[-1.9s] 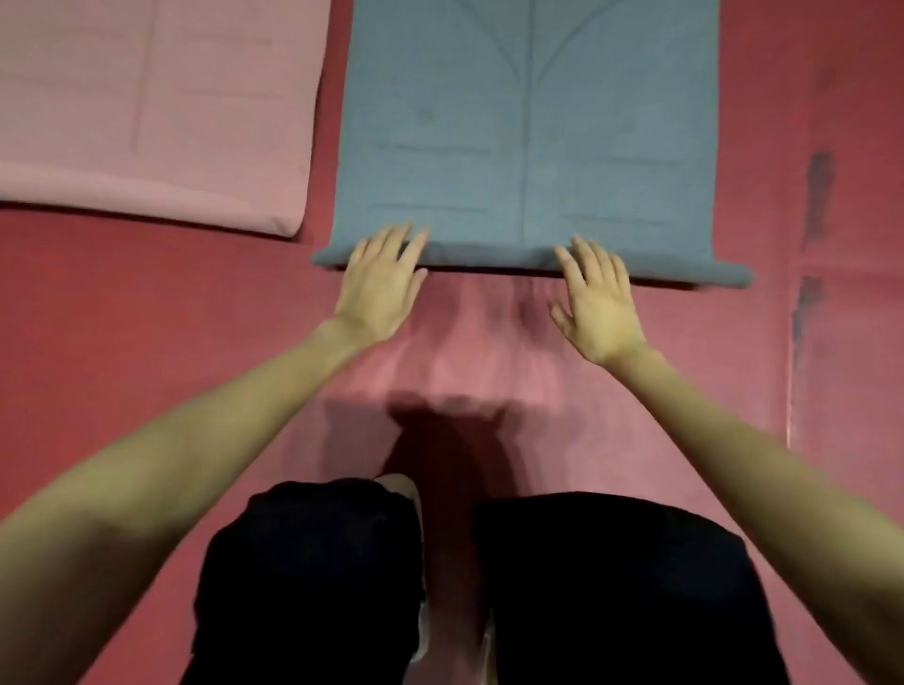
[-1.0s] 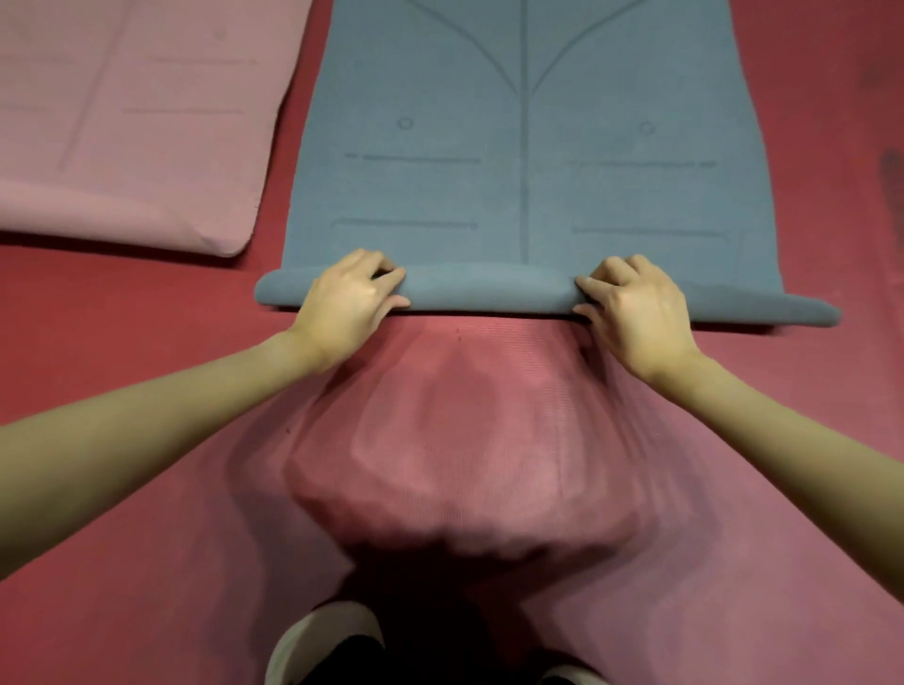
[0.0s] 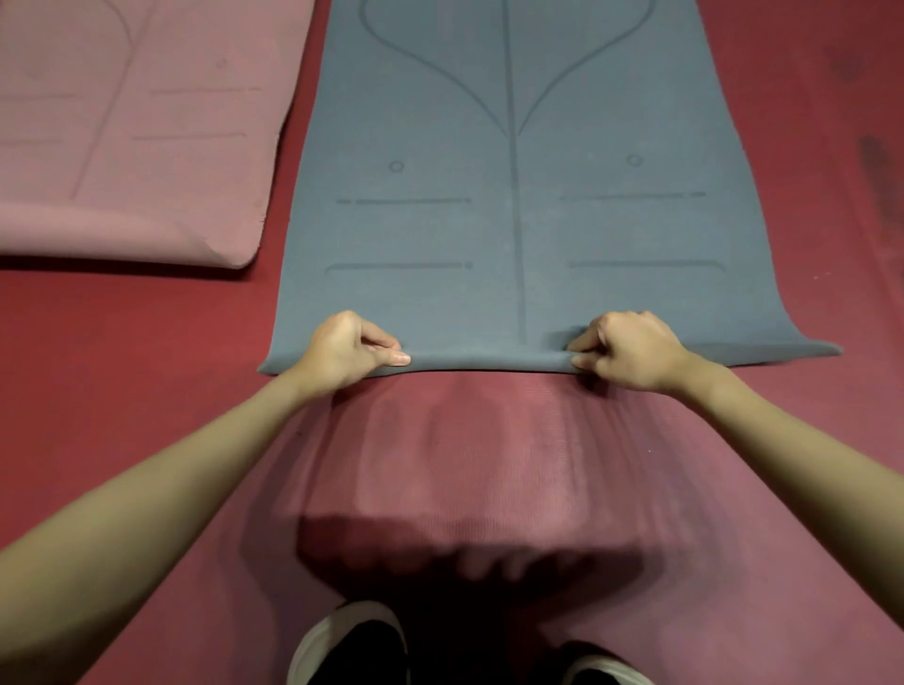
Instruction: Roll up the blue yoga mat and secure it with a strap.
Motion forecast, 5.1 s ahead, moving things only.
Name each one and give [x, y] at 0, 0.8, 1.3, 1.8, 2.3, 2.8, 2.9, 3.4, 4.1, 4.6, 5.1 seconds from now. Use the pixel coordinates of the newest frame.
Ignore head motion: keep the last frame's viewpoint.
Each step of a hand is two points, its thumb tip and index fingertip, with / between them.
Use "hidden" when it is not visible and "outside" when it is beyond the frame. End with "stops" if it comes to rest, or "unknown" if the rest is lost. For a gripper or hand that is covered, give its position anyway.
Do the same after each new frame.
blue yoga mat: [518, 195] [529, 183] [528, 191] [532, 182] [530, 171] [531, 165] [533, 160] [528, 137] [521, 134] [512, 117] [515, 109]
left hand: [406, 358]/[398, 351] [415, 347]/[390, 335] [408, 360]/[393, 358] [388, 370]/[393, 358] [401, 305]/[401, 306] [404, 307]/[396, 305] [409, 300]/[393, 308] [421, 295]/[394, 297] [420, 293]/[392, 283] [422, 263]/[409, 255] [429, 251]/[402, 245]
right hand: [578, 356]/[577, 366] [576, 341]/[595, 341] [581, 339]/[603, 350] [583, 360]/[595, 335] [592, 313]/[603, 313] [586, 300]/[612, 307] [584, 301]/[612, 304] [589, 293]/[612, 300] [570, 264]/[601, 259] [565, 279]/[599, 265] [562, 239]/[598, 245]

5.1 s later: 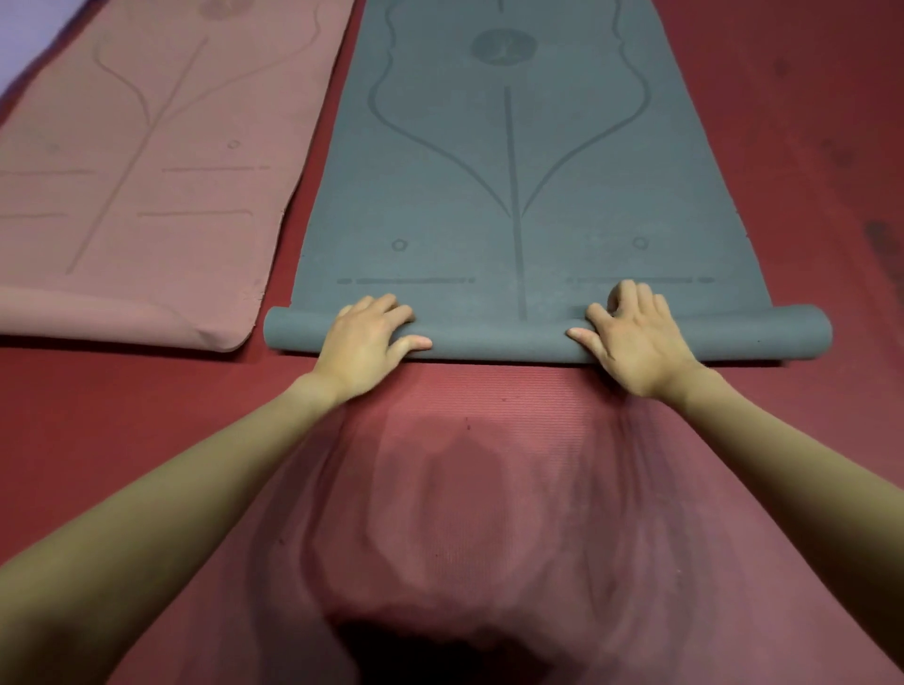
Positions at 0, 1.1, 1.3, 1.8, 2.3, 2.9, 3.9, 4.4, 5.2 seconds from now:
blue yoga mat: [520, 201] [523, 267] [523, 302] [525, 307] [524, 300] [520, 276] [516, 225] [513, 204] [521, 273]
left hand: [431, 338]/[403, 328] [423, 444]/[387, 431] [419, 488]/[387, 465] [421, 460]/[393, 451] [434, 490]/[396, 450] [431, 440]/[410, 405] [427, 411]/[403, 358] [424, 350]/[411, 305] [421, 457]/[392, 401]
right hand: [571, 326]/[608, 331] [582, 448]/[591, 419] [585, 496]/[588, 461] [572, 511]/[583, 452] [563, 466]/[567, 434] [554, 453]/[556, 408] [544, 383]/[542, 340] [535, 392]/[550, 325] [542, 470]/[552, 398]

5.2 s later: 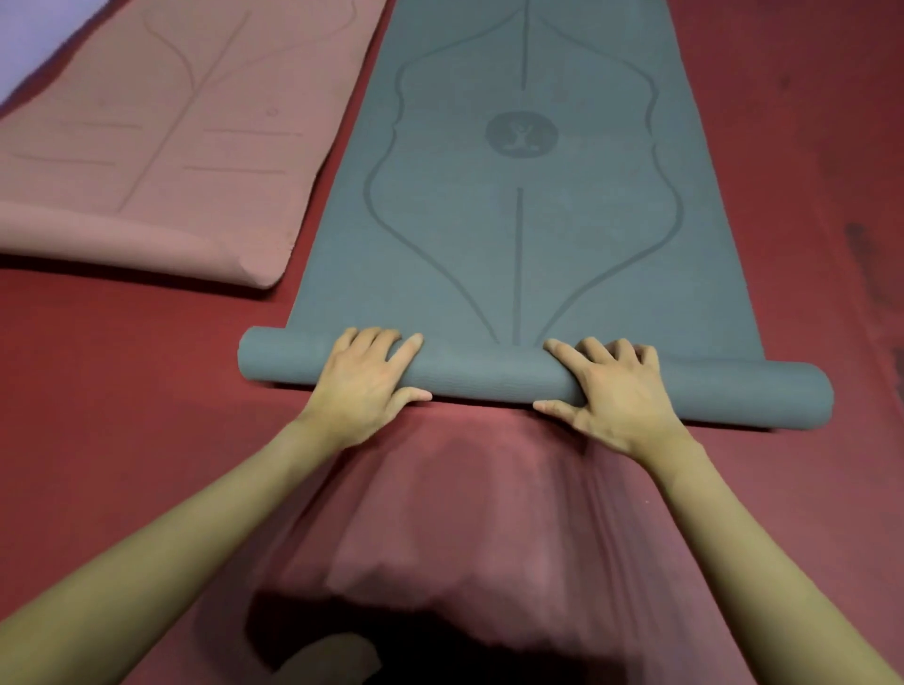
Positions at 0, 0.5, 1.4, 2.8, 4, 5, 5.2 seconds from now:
blue yoga mat: [528, 232] [537, 273] [527, 238] [527, 196] [530, 292] [527, 240] [527, 229]
left hand: [428, 388]/[405, 342] [427, 436]/[412, 376] [430, 401]/[428, 345] [435, 302]/[428, 251] [410, 456]/[413, 385] [431, 360]/[428, 313] [435, 324]/[434, 289]
right hand: [534, 402]/[548, 349] [535, 444]/[544, 393] [524, 394]/[547, 349] [530, 345]/[559, 272] [538, 458]/[549, 401] [527, 346]/[536, 320] [548, 360]/[565, 328]

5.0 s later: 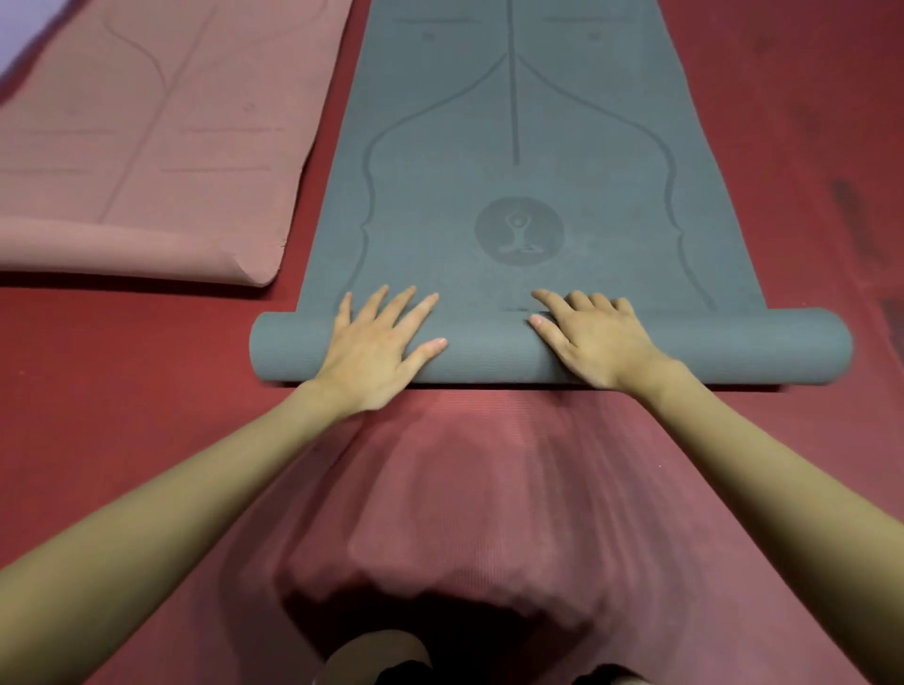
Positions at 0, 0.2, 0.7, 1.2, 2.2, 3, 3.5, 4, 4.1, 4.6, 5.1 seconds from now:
blue yoga mat: [525, 215] [524, 204] [525, 185] [526, 159] [528, 214] [531, 237] [535, 216] [539, 198] [539, 195] [538, 174] [532, 164]
left hand: [439, 341]/[431, 296] [439, 306]/[434, 272] [450, 292]/[446, 248] [458, 284]/[453, 236] [458, 383]/[438, 318] [462, 363]/[454, 320] [465, 354]/[458, 298] [464, 307]/[447, 255] [469, 307]/[447, 253] [464, 253]/[442, 212] [452, 298]/[437, 218]
right hand: [533, 320]/[538, 295] [554, 332]/[567, 301] [553, 282]/[561, 263] [554, 256]/[562, 227] [553, 392]/[557, 309] [546, 385]/[560, 324] [549, 303]/[562, 299] [566, 295]/[580, 261] [564, 277]/[577, 252] [558, 298]/[582, 225] [559, 304]/[569, 223]

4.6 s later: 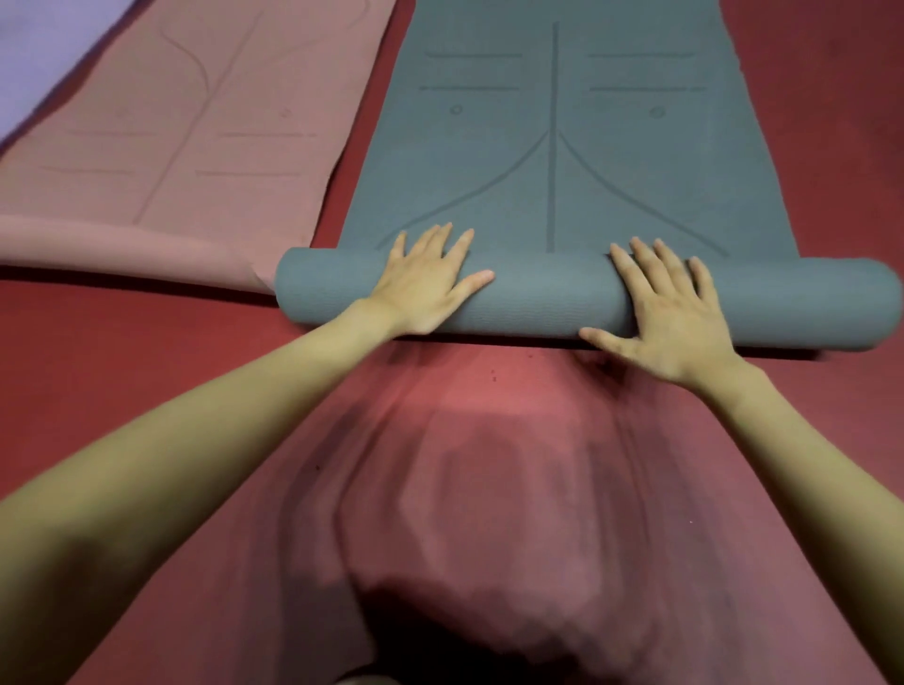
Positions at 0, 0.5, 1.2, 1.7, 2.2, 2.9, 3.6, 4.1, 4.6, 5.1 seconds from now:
blue yoga mat: [571, 192] [565, 180] [568, 301] [566, 262] [567, 227] [568, 196] [577, 260] [578, 290] [574, 260] [574, 242]
left hand: [485, 274]/[466, 227] [471, 319]/[460, 234] [457, 469]/[441, 360] [472, 345]/[463, 295] [462, 342]/[453, 298] [495, 351]/[465, 252] [446, 450]/[450, 340] [484, 441]/[473, 365] [484, 378]/[468, 319] [484, 311]/[475, 274]
right hand: [585, 328]/[617, 248] [586, 333]/[604, 244] [599, 495]/[606, 380] [588, 389]/[612, 328] [605, 307]/[605, 295] [569, 329]/[602, 248] [588, 468]/[587, 347] [596, 502]/[584, 373] [603, 342]/[611, 341] [622, 337]/[637, 302]

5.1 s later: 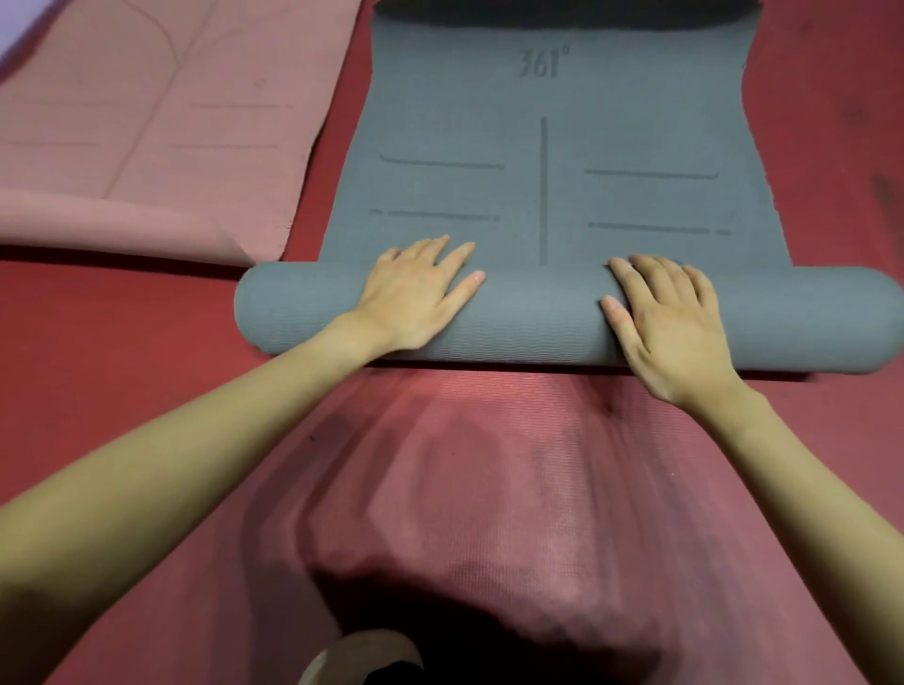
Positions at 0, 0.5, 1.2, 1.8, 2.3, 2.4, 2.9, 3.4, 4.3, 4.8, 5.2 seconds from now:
blue yoga mat: [562, 206] [561, 182] [558, 188] [561, 285] [558, 262] [559, 258] [561, 240] [556, 220] [558, 332] [555, 310] [552, 293]
left hand: [476, 276]/[464, 242] [479, 274]/[466, 223] [470, 337]/[462, 234] [455, 464]/[441, 346] [478, 313]/[463, 286] [477, 301]/[461, 272] [486, 311]/[475, 264] [476, 344]/[476, 227] [465, 478]/[462, 347] [494, 334]/[481, 288] [487, 350]/[470, 290]
right hand: [609, 298]/[623, 266] [592, 256]/[613, 229] [606, 346]/[603, 235] [602, 477]/[589, 349] [598, 361]/[608, 305] [607, 331]/[604, 302] [604, 284]/[609, 268] [577, 355]/[603, 230] [597, 494]/[589, 355] [589, 391]/[604, 312] [599, 293]/[601, 284]

